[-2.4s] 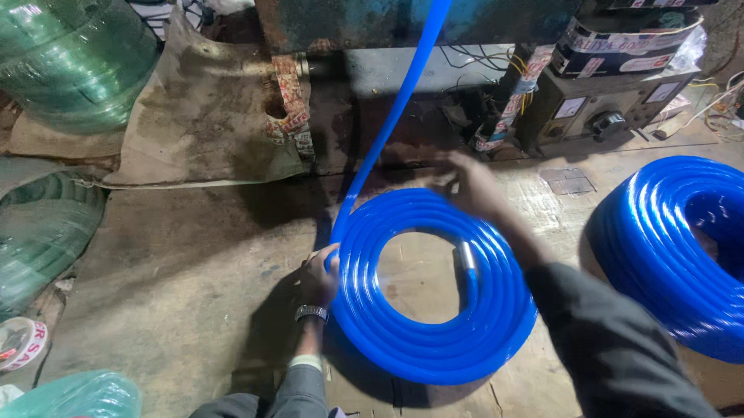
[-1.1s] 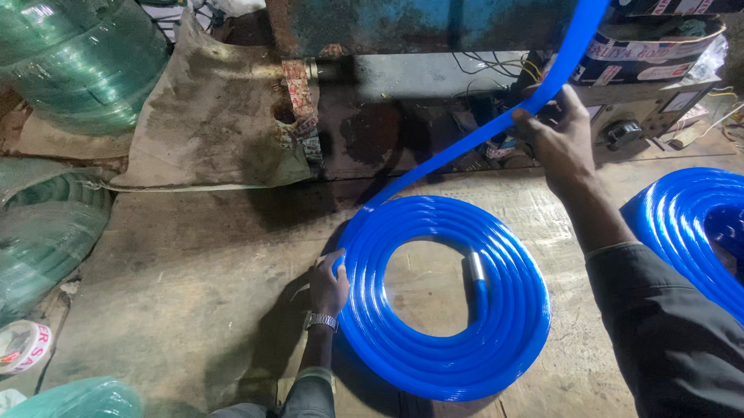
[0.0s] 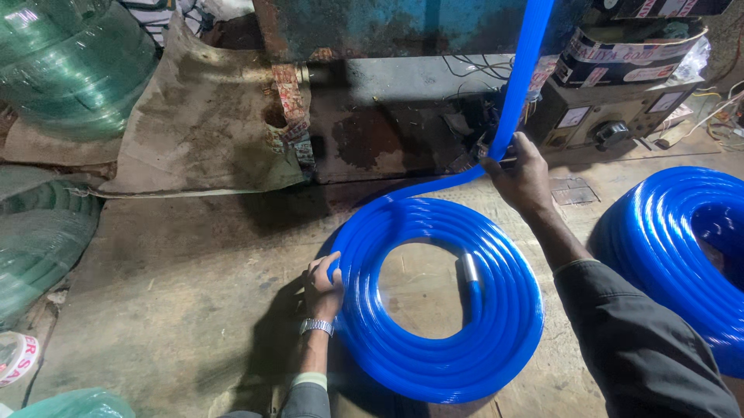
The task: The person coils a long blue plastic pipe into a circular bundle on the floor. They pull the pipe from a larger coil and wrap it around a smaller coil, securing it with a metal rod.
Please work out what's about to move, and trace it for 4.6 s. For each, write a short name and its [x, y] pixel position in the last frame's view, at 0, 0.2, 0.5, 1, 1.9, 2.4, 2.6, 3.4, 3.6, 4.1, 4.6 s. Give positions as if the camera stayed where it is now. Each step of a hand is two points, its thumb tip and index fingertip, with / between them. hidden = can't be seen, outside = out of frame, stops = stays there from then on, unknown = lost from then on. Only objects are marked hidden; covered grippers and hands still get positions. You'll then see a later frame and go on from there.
left hand: [339, 271]/[339, 253] [337, 271]/[340, 253] [324, 268]/[334, 251] [335, 272]/[337, 252] [335, 271]/[338, 253] [334, 271]/[337, 253] [334, 271]/[337, 254] [332, 274]/[335, 256] [332, 277]/[335, 259] [329, 285]/[329, 267] [417, 171]/[419, 157]
right hand: [484, 158]/[501, 145] [480, 164]/[498, 147] [480, 165]/[498, 151] [513, 114]/[529, 81] [521, 166]/[537, 150] [520, 176]/[538, 163] [520, 181]/[539, 168] [523, 203]/[542, 190] [524, 210]/[542, 197] [529, 229]/[550, 218] [511, 249]/[532, 243]

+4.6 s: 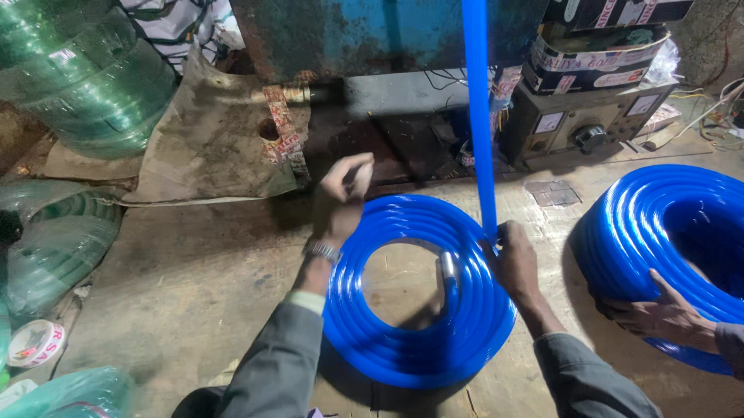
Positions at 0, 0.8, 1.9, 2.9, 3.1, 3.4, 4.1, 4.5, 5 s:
blue plastic pipe coil with metal end: [409, 224] [420, 224] stops
left hand: [370, 166]/[373, 156] [453, 133]/[449, 116] [474, 228]/[495, 224] [468, 268]/[464, 291] [463, 268]/[459, 299] [458, 273]/[458, 301] [453, 286]/[462, 312] [444, 290]/[451, 304] [436, 301]/[446, 317]
right hand: [479, 242]/[497, 235] [479, 258]/[499, 249] [523, 268]/[517, 266] [515, 267]/[514, 249] [513, 268]/[511, 251] [510, 270]/[510, 262] [504, 279]/[522, 268] stops

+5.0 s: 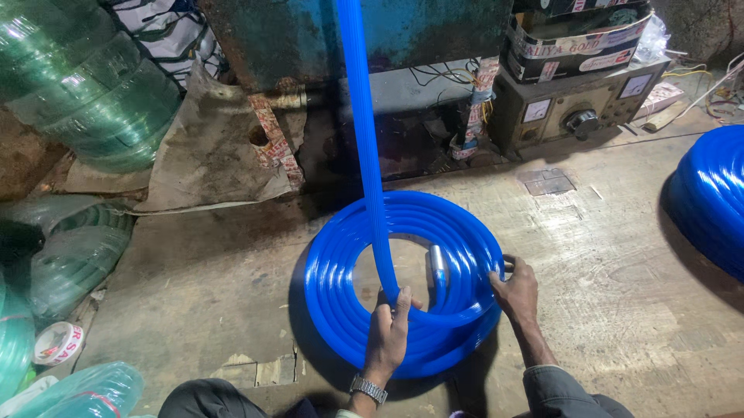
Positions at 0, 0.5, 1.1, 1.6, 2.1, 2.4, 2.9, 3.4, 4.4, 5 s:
left hand: [405, 291]/[418, 306] [401, 296]/[416, 311] [395, 304]/[414, 318] [393, 315]/[409, 327] [396, 324]/[406, 332] [382, 307]/[386, 309] [332, 279]/[331, 271] [314, 293]/[329, 302] [328, 293]/[339, 303] [329, 293]/[328, 306]
right hand: [488, 269]/[503, 256] [486, 276]/[500, 260] [482, 278]/[498, 260] [428, 356]/[410, 323] [425, 351]/[419, 332] [425, 346]/[419, 331] [424, 348]/[420, 338] [427, 350]/[420, 334] [432, 358]/[428, 350] [426, 358]/[419, 347]

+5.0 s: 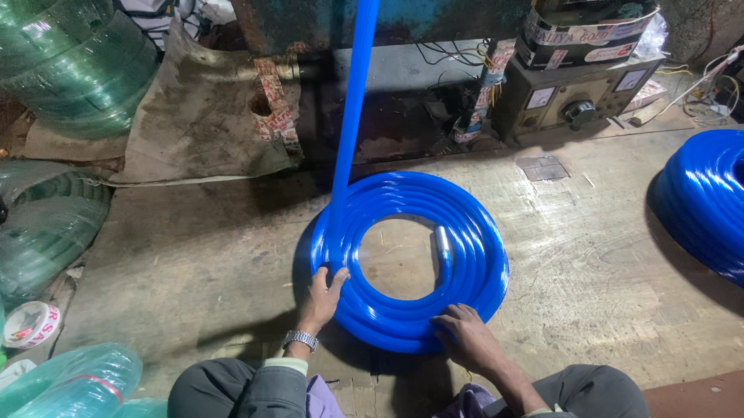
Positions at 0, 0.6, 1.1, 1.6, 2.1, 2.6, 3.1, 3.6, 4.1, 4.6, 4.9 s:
left hand: [344, 269]/[340, 282] [344, 273]/[334, 277] [338, 265]/[332, 276] [334, 265]/[321, 261] [334, 264]/[318, 256] [332, 265]/[321, 259] [329, 267]/[321, 261] [325, 254]/[318, 245] [331, 252]/[329, 235] stops
right hand: [438, 333]/[430, 322] [439, 332]/[432, 328] [422, 335]/[421, 323] [388, 332]/[385, 314] [389, 332]/[384, 321] [389, 337]/[385, 321] [388, 337]/[384, 323] [385, 332]/[383, 311] [360, 323]/[360, 304] stops

